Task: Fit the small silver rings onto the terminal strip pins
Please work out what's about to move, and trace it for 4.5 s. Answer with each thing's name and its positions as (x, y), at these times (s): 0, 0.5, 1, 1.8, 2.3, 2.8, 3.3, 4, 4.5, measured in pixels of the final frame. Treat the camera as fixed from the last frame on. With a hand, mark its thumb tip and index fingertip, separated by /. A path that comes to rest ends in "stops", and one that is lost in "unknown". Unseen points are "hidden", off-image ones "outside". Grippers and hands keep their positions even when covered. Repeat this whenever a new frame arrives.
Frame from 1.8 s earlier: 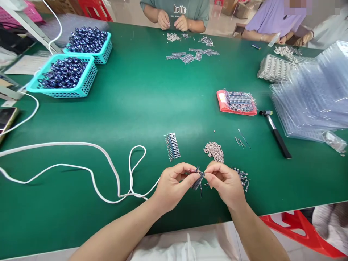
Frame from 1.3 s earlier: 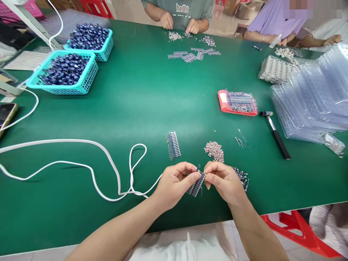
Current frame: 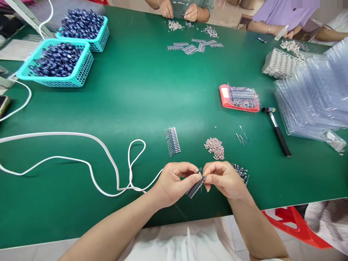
blue terminal strip with metal pins: (195, 186) (196, 185) (198, 181) (193, 189) (192, 175) (194, 172) (198, 173) stops
left hand: (202, 176)/(200, 180) (204, 174)/(200, 175) (205, 175)/(202, 173) (202, 181)/(202, 175) (199, 167)/(197, 166) (198, 168)/(197, 167) (201, 174)/(199, 174) stops
right hand: (205, 178)/(205, 178) (205, 176)/(205, 177) (209, 171)/(208, 172) (208, 178)/(210, 180) (215, 157)/(212, 156) (208, 159)/(206, 162) (210, 164)/(207, 163) (211, 166)/(209, 163) (209, 168)/(206, 161)

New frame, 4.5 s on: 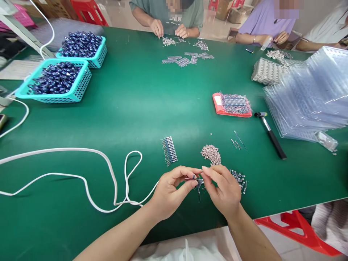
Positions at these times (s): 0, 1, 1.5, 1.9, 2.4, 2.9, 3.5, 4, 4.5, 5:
small silver ring: (202, 169) (200, 170) (202, 170) (201, 171) (203, 173) (201, 175) stops
right hand: (206, 176)/(202, 170) (205, 175)/(201, 172) (205, 175)/(203, 172) (204, 176)/(202, 173) (206, 177)/(204, 176) (205, 178)/(202, 177) stops

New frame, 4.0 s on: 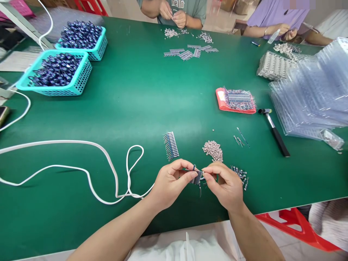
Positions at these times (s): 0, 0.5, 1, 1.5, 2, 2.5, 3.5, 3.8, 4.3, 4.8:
blue terminal strip with metal pins: (196, 177) (197, 177) (197, 179) (195, 182) (194, 183) (194, 182) (195, 182) (195, 184) (194, 186) (194, 187)
left hand: (198, 173)/(193, 172) (197, 174)/(194, 173) (197, 174)/(194, 174) (197, 175)/(194, 175) (197, 175)/(195, 175) (197, 174)/(194, 174) (197, 176)/(195, 177) (197, 177)/(196, 178) (199, 179)/(196, 181) (199, 179)/(197, 183)
right hand: (206, 174)/(203, 174) (206, 175)/(203, 174) (206, 175)/(203, 175) (205, 176)/(203, 177) (204, 175)/(203, 176) (204, 174)/(202, 176) (204, 175)/(203, 178) (204, 179)/(203, 180) (203, 181)/(202, 181) (203, 182)/(202, 182)

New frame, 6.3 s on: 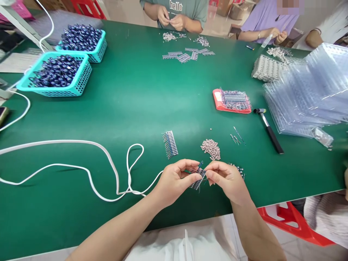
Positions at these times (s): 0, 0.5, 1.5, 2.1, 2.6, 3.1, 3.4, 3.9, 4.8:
blue terminal strip with metal pins: (196, 179) (197, 182) (192, 172) (198, 176) (194, 174) (193, 173) (192, 173) (197, 174) (199, 175)
left hand: (201, 176)/(200, 168) (202, 177)/(200, 179) (196, 167)/(194, 169) (198, 173)/(196, 174) (194, 169)/(191, 170) (195, 165)/(192, 166) (196, 165)/(193, 167) (199, 168)/(196, 169) (199, 173)/(197, 175)
right hand: (206, 172)/(205, 174) (207, 174)/(205, 175) (213, 157)/(212, 160) (207, 164)/(205, 164) (207, 167)/(203, 163) (204, 165)/(201, 163) (205, 162)/(200, 162) (206, 163)/(205, 162) (205, 167)/(201, 162)

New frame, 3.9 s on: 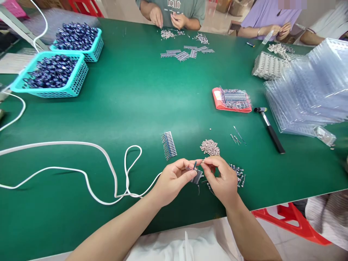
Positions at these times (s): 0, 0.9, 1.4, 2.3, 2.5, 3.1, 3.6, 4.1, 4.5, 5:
left hand: (198, 170)/(195, 172) (198, 176)/(196, 177) (197, 179)/(197, 180) (196, 177)/(197, 178) (197, 181)/(200, 182) (198, 184)/(203, 184) (197, 181)/(199, 183) (198, 181)/(200, 182) (198, 180)/(197, 181) (195, 170)/(193, 169)
right hand: (205, 165)/(204, 164) (204, 169)/(200, 164) (206, 169)/(203, 167) (206, 168)/(205, 168) (206, 167)/(206, 168) (208, 167)/(207, 169) (207, 168)/(206, 165) (208, 169)/(206, 166) (208, 168)/(206, 167) (206, 171)/(204, 171)

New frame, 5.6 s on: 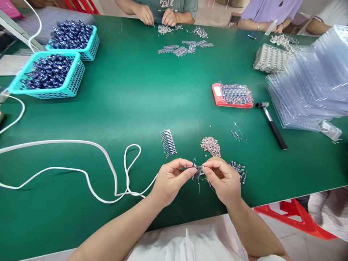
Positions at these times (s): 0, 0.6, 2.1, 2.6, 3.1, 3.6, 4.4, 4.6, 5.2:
blue terminal strip with metal pins: (196, 173) (196, 172) (194, 183) (195, 180) (194, 181) (188, 174) (196, 174) stops
left hand: (197, 169)/(194, 169) (196, 171)/(196, 171) (195, 176)/(196, 183) (196, 173)/(198, 174) (195, 175)/(196, 179) (191, 167)/(191, 170) (195, 170)/(193, 172) (196, 171)/(192, 174) (198, 176)/(199, 178)
right hand: (206, 169)/(203, 169) (204, 170)/(203, 171) (201, 180)/(201, 179) (202, 176)/(202, 176) (203, 173)/(202, 174) (207, 164)/(202, 163) (204, 162)/(201, 162) (205, 166)/(199, 161) (206, 167)/(202, 163)

